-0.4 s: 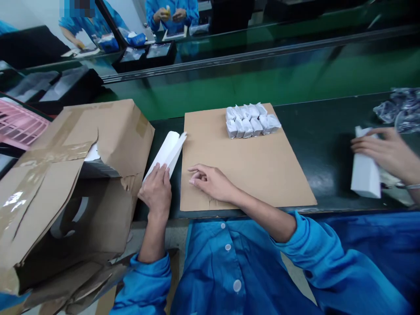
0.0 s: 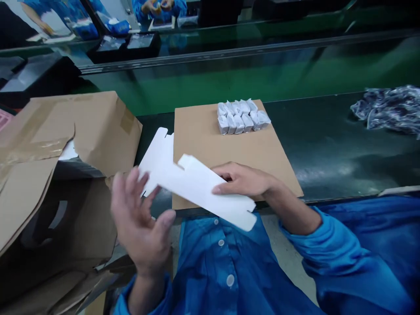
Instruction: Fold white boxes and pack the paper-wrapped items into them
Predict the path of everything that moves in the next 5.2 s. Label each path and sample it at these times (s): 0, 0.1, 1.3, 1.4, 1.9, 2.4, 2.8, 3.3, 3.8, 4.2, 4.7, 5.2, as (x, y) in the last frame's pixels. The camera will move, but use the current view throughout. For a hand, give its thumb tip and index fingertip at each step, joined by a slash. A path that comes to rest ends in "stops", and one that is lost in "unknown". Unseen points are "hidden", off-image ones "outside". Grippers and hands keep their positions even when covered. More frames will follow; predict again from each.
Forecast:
white cardboard box: (200, 188) (212, 199) (205, 178) (205, 181) (205, 187) (210, 194) (209, 193) (212, 197) (199, 180) (200, 183) (199, 191) (196, 190)
paper-wrapped item: (223, 124) (223, 124) (223, 124) (223, 124) (223, 124) (223, 124) (223, 124) (223, 124) (221, 123) (215, 132) (218, 151) (229, 164)
left hand: (175, 202)/(134, 174) (186, 190)/(179, 174) (217, 175)/(185, 154) (219, 175)/(197, 153) (213, 185)/(196, 160) (215, 190)/(208, 173) (221, 193)/(194, 156) (221, 195)/(206, 162) (179, 157)/(173, 153) (189, 185)/(202, 168) (202, 199)/(202, 182) (196, 200)/(198, 183)
right hand: (207, 194)/(203, 193) (218, 204)/(214, 199) (210, 203)/(211, 171) (214, 198)/(212, 164) (214, 186)/(207, 170) (211, 165)/(214, 168) (209, 174)/(204, 173) (214, 189)/(200, 183) (217, 132)/(208, 131) (219, 125)/(211, 131) (224, 151)/(214, 149) (234, 170)/(235, 154)

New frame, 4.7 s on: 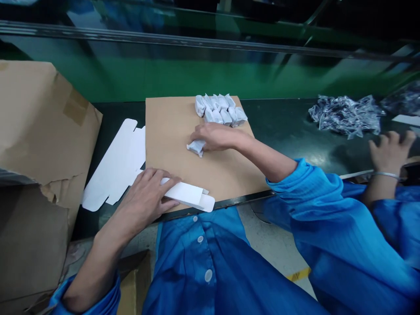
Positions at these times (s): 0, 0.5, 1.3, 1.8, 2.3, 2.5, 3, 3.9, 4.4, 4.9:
white cardboard box: (176, 191) (172, 190) (171, 196) (184, 186) (285, 151) (281, 168) (281, 168) hidden hidden hidden
white cardboard box: (110, 164) (110, 164) (110, 164) (110, 164) (120, 153) (113, 151) (200, 193) (215, 160) (191, 186) (193, 198)
paper-wrapped item: (196, 147) (208, 161) (211, 185) hidden hidden hidden hidden hidden hidden hidden
left hand: (179, 199)/(179, 181) (173, 200)/(175, 182) (177, 202)/(176, 185) (197, 188)/(192, 174) (132, 167)/(110, 150) (123, 163)/(99, 148) (168, 193)/(163, 176) (153, 184)/(146, 159) (200, 183)/(177, 153) (199, 188)/(189, 172)
right hand: (203, 146)/(192, 144) (213, 167)/(214, 150) (216, 190)/(204, 180) (210, 183)/(205, 175) (295, 125)/(299, 123) (254, 134)/(252, 129) (196, 191)/(195, 190) (214, 174)/(209, 155) (193, 192)/(185, 165) (200, 157)/(201, 164)

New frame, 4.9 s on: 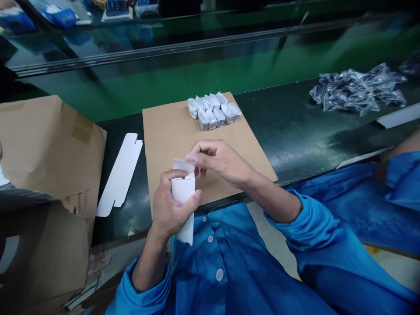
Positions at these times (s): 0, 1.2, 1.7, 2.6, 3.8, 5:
white cardboard box: (184, 198) (174, 179) (179, 186) (154, 191) (288, 148) (313, 142)
white cardboard box: (119, 174) (119, 174) (119, 174) (119, 174) (126, 162) (193, 187)
paper-wrapped item: (193, 108) (193, 108) (197, 117) (206, 138) hidden hidden
left hand: (196, 188)/(184, 174) (163, 165)/(135, 150) (190, 191)/(190, 173) (171, 198)/(161, 178) (134, 171)/(116, 159) (171, 195)/(171, 184)
right hand: (186, 159)/(191, 164) (188, 193)/(180, 174) (180, 111)/(179, 109) (203, 156)/(198, 136) (285, 107)/(284, 113) (203, 194)/(189, 173)

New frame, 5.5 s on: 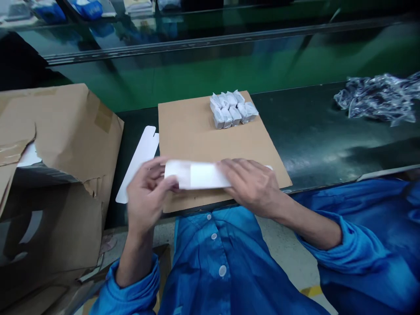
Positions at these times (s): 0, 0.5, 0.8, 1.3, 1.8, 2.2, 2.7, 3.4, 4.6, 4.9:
white cardboard box: (213, 176) (196, 188) (198, 195) (199, 197) (204, 199) (190, 180) (188, 183) (184, 186) (184, 186) (197, 182)
paper-wrapped item: (219, 119) (219, 119) (219, 119) (219, 119) (219, 119) (219, 120) (210, 127) (207, 143) (212, 171) hidden
left hand: (172, 179)/(167, 165) (204, 181)/(187, 159) (206, 189)/(196, 177) (210, 190)/(178, 156) (207, 193)/(192, 166) (164, 157)/(158, 153) (178, 181)/(178, 159) (190, 195)/(187, 176) (185, 194)/(183, 174) (200, 192)/(197, 170)
right hand: (224, 178)/(216, 161) (203, 193)/(195, 171) (215, 145)/(211, 155) (198, 176)/(193, 173) (200, 193)/(189, 187) (223, 121)/(214, 114) (213, 117)/(206, 123) (213, 134)/(214, 137) (220, 181)/(213, 152) (226, 169)/(222, 146)

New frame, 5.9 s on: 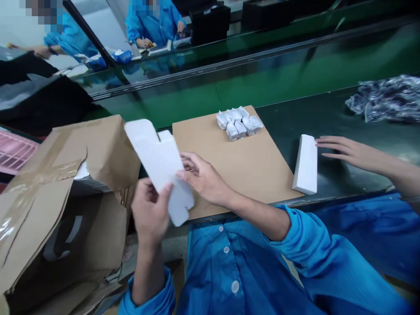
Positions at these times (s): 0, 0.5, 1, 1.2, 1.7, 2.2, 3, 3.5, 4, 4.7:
white cardboard box: (162, 171) (209, 191) (216, 193) (214, 162) (199, 199) (201, 204) (204, 209) (198, 194) (195, 194) (193, 197)
paper-wrapped item: (232, 132) (232, 132) (232, 132) (232, 132) (232, 132) (232, 132) (232, 132) (232, 132) (220, 139) (225, 184)
left hand: (168, 183)/(160, 181) (184, 188)/(184, 183) (185, 187)/(186, 181) (189, 193)/(171, 166) (208, 194)/(197, 177) (213, 197)/(195, 180) (214, 202)/(196, 171) (190, 176)/(180, 166) (181, 194)/(179, 172) (191, 203)/(191, 185)
right hand: (180, 174)/(178, 160) (220, 203)/(209, 173) (226, 190)/(217, 176) (221, 180)/(222, 161) (210, 185)/(201, 176) (199, 185)/(200, 179) (206, 193)/(196, 191) (216, 151)/(212, 146) (226, 135)/(219, 139) (231, 192)/(226, 178)

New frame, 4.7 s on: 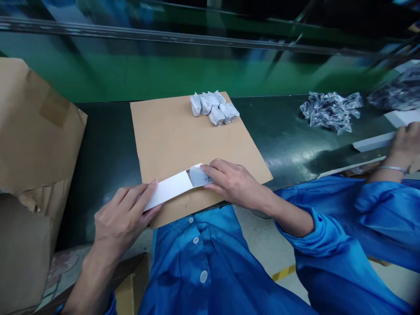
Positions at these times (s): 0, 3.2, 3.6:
left hand: (158, 199)/(158, 179) outside outside
right hand: (206, 184)/(201, 169) outside outside

